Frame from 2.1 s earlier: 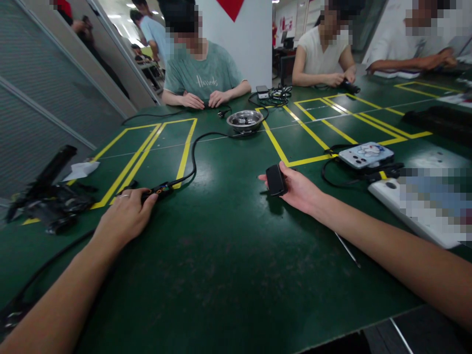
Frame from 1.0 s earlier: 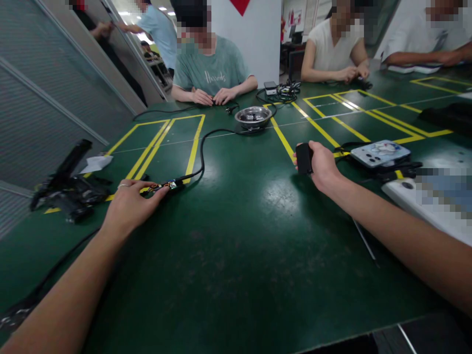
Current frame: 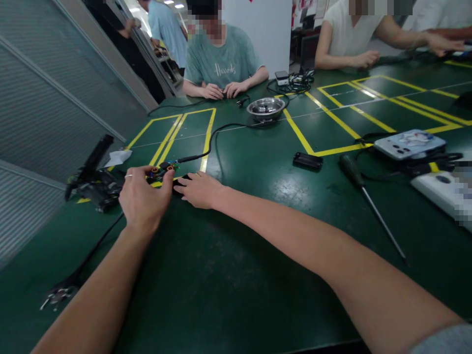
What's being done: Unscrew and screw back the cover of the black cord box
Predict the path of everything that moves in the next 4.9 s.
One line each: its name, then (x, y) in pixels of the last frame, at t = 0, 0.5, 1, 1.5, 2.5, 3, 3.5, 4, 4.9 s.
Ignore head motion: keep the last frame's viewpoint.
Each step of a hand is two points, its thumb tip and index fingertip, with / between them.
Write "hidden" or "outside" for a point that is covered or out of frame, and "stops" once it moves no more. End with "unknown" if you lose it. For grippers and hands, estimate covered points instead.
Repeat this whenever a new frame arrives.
black box base shell: (178, 188) (260, 195) (275, 228) (272, 230) (273, 226) (275, 221) stops
circuit board with black power cord: (159, 172) (190, 173) (231, 184) (271, 220) (275, 218) (275, 214) stops
left hand: (174, 173)/(153, 168) (199, 177)/(184, 169) (236, 193)/(227, 182) (269, 242)/(269, 211) (266, 235)/(270, 213) (265, 230)/(269, 210) (264, 228)/(269, 209) (266, 227)/(270, 209) (247, 218)/(251, 217)
right hand: (186, 195)/(181, 194) (267, 201)/(255, 198) (289, 242)/(273, 227) (301, 220)/(289, 214) (301, 217)/(293, 213) (299, 212)/(293, 208) stops

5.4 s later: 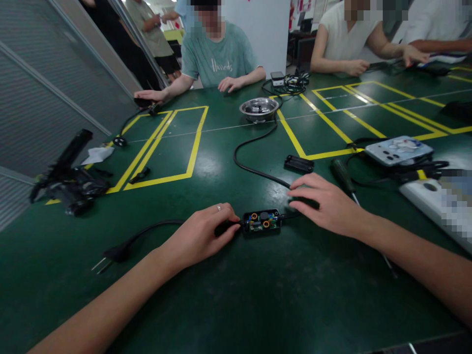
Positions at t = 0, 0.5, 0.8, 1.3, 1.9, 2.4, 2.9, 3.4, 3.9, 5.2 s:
black box cover: (299, 164) (302, 169) (302, 170) (306, 175) (314, 160) (294, 194) (288, 205) (285, 204) (259, 218) (267, 209)
left hand: (236, 228)/(239, 225) (236, 228)/(238, 225) (236, 228)/(238, 225) (235, 228)/(238, 225) (236, 229)/(238, 224) (236, 228)/(239, 225) (237, 228)/(241, 224) (236, 228)/(243, 224) (238, 226)/(244, 224) (246, 238)/(265, 216)
right hand: (295, 204)/(287, 196) (304, 183)/(303, 168) (310, 181)/(309, 176) (313, 181)/(312, 176) (319, 169)/(325, 152) (303, 204)/(302, 173) (292, 221)/(279, 188) (287, 223)/(273, 187) (277, 230)/(258, 218) (331, 177)/(348, 173)

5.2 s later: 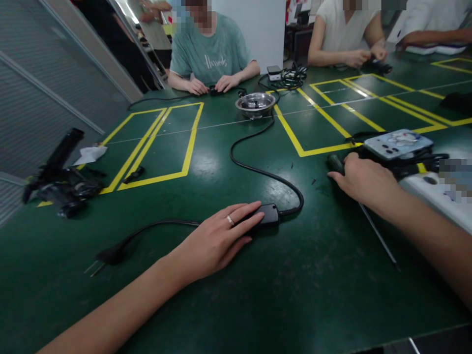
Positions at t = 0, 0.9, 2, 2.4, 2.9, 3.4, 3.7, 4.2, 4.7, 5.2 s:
long screwdriver with dark green handle: (355, 195) (378, 143) (366, 156) (363, 161) (365, 162) (361, 162) (360, 163) (356, 162) (352, 158) (353, 157)
small black screw: hidden hidden (275, 187) (272, 198) stops
left hand: (243, 236)/(261, 214) (242, 233)/(263, 214) (264, 224)/(273, 207) (262, 221)/(272, 204) stops
right hand: (329, 173)/(347, 168) (411, 102)/(382, 129) (387, 125)/(374, 146) (384, 129)/(369, 151) (385, 128)/(372, 153) (383, 129)/(366, 148) (379, 131)/(363, 150) (376, 132)/(358, 147) (369, 133)/(355, 152) (375, 140)/(358, 139)

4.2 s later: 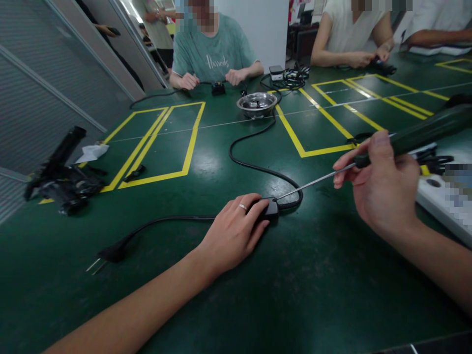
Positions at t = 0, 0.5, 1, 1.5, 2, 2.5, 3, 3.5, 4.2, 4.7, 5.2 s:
long screwdriver with dark green handle: (358, 163) (355, 159) (355, 159) (357, 162) (353, 157) (356, 160) (357, 159) (353, 154) (371, 146) (402, 134) (384, 140)
small black screw: (314, 184) (314, 184) (314, 184) (314, 184) (314, 184) (314, 184) (314, 184) (314, 184) (316, 184) (317, 184) (294, 189)
left hand: (266, 223)/(269, 204) (266, 220)/(269, 204) (264, 221)/(270, 204) (265, 221)/(272, 204) (264, 220)/(272, 202) (264, 220)/(272, 203) (265, 221)/(272, 203) (266, 220)/(272, 203) (266, 220)/(274, 202) (239, 225)/(240, 192) (247, 223)/(250, 204)
right hand: (379, 133)/(361, 148) (373, 134)/(358, 153) (378, 141)/(361, 140) (367, 136)/(359, 149) (369, 144)/(359, 139) (370, 143)/(362, 143) (362, 138)/(351, 155) (359, 141)/(351, 150) (383, 127)/(380, 131) (413, 115)/(415, 106) (398, 122)/(394, 119)

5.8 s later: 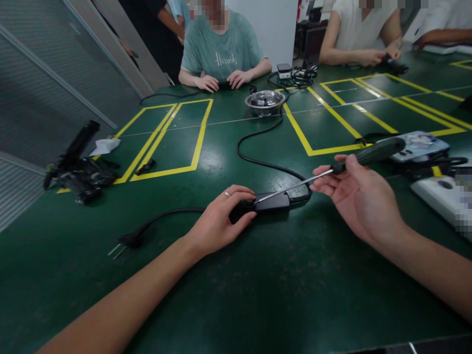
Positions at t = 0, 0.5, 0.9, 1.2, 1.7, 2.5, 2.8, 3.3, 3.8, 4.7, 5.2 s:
long screwdriver with dark green handle: (335, 169) (333, 170) (336, 169) (339, 168) (340, 170) (343, 170) (345, 172) (348, 176) (345, 174) (346, 169) (349, 176)
right hand: (349, 155)/(337, 159) (349, 156)/(336, 160) (356, 154)/(340, 159) (360, 153)/(345, 155) (355, 162)/(344, 157) (342, 168)/(335, 166) (354, 169)/(348, 148) (348, 166)/(347, 163) (344, 165)/(339, 169) (357, 166)/(351, 145) (351, 167)/(353, 160)

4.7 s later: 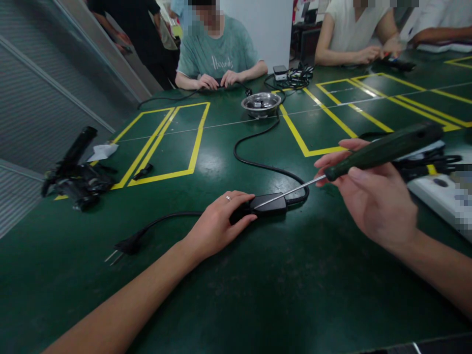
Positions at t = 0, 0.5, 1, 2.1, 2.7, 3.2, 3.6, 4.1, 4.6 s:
black box cover: (268, 203) (268, 203) (268, 203) (270, 205) (175, 166) (171, 170) (274, 224) (287, 196) (321, 167)
black box base shell: (269, 212) (269, 212) (269, 212) (274, 216) (178, 172) (179, 178) (181, 181) stops
circuit board with black power cord: (268, 206) (268, 206) (268, 206) (271, 209) (176, 168) (178, 175) stops
long screwdriver with dark green handle: (330, 174) (334, 182) (330, 175) (353, 188) stops
left hand: (252, 217)/(257, 197) (252, 217)/(256, 197) (253, 218)/(256, 198) (274, 224)/(275, 192) (187, 178)/(181, 159) (180, 176)/(174, 160) (270, 235)/(270, 211) (245, 214)/(246, 189) (186, 182)/(180, 177)
right hand: (349, 168)/(343, 147) (343, 168)/(345, 162) (338, 160)/(331, 165) (323, 165)/(330, 159) (324, 169)/(335, 172) (329, 163)/(344, 160) (288, 233)/(275, 200) (302, 208)/(295, 187) (332, 152)/(322, 157)

